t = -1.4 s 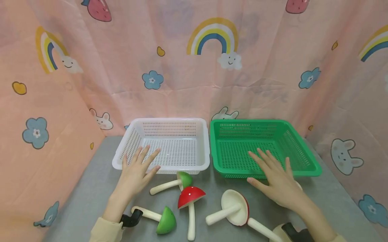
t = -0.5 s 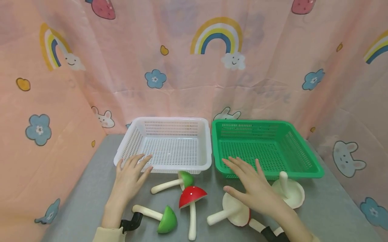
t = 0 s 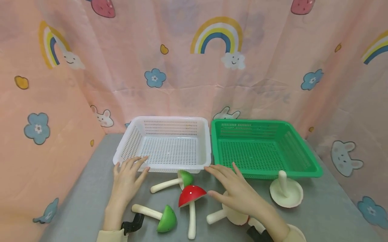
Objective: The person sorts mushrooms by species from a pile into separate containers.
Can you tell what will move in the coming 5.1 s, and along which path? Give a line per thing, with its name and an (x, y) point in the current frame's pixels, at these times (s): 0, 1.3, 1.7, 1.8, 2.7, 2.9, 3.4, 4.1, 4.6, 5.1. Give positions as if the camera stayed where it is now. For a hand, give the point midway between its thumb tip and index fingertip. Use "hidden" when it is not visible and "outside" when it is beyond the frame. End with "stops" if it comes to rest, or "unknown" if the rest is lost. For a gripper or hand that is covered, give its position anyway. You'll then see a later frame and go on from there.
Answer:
small red-capped toy mushroom: (192, 203) (191, 204) (191, 205) (191, 205) (194, 201) (195, 196) (198, 182) (198, 154) (195, 142) (193, 137)
right hand: (212, 179) (192, 191) (191, 194) (191, 194) (197, 191) (199, 185) (201, 172) (202, 145) (199, 134) (197, 129)

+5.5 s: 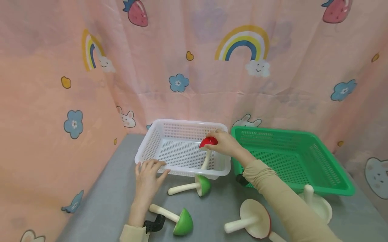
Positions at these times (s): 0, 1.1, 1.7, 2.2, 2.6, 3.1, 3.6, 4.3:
right hand: (211, 142) (210, 148) (215, 152) (223, 158) (235, 170) (250, 190) (257, 203) (260, 203)

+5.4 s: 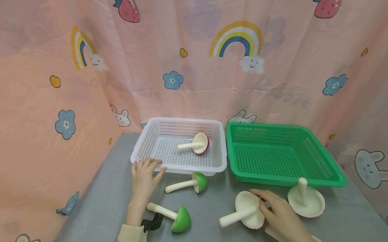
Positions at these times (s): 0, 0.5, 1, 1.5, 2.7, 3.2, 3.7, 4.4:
red-capped toy mushroom with thick stem: (246, 212) (239, 204) (233, 188) (214, 170) (205, 151) (204, 157) (204, 160) (203, 160)
right hand: (257, 194) (250, 185) (244, 168) (227, 153) (220, 141) (216, 147) (213, 153) (218, 155)

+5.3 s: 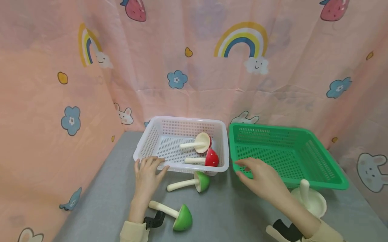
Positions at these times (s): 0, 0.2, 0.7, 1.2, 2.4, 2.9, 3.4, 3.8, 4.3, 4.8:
red-capped toy mushroom with white spots: (279, 236) (279, 236) (279, 236) (279, 236) (278, 234) (274, 223) (266, 212) (254, 196) (237, 180) (222, 165)
right hand: (241, 168) (246, 175) (261, 195) (271, 218) (275, 230) (266, 214) (257, 196) (247, 180) (232, 167) (219, 152)

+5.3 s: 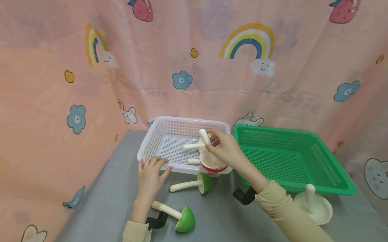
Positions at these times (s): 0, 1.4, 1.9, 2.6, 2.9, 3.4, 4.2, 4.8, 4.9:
red-capped toy mushroom with white spots: (211, 153) (187, 154) (179, 158) stops
right hand: (209, 139) (190, 144) (200, 144) (225, 152) (237, 158) (267, 167) (307, 179) (313, 181) (313, 182)

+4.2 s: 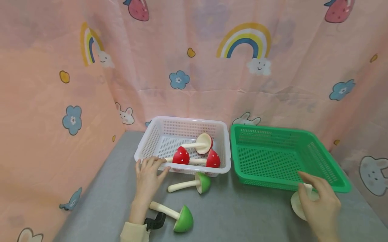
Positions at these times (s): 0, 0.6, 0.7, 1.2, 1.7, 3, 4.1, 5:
wide red-capped toy mushroom: (307, 200) (307, 200) (306, 201) (305, 201) (300, 200) (262, 191) (215, 148) (196, 146)
right hand: (304, 177) (310, 179) (310, 180) (306, 182) (314, 182) (272, 169) (226, 128) (203, 129)

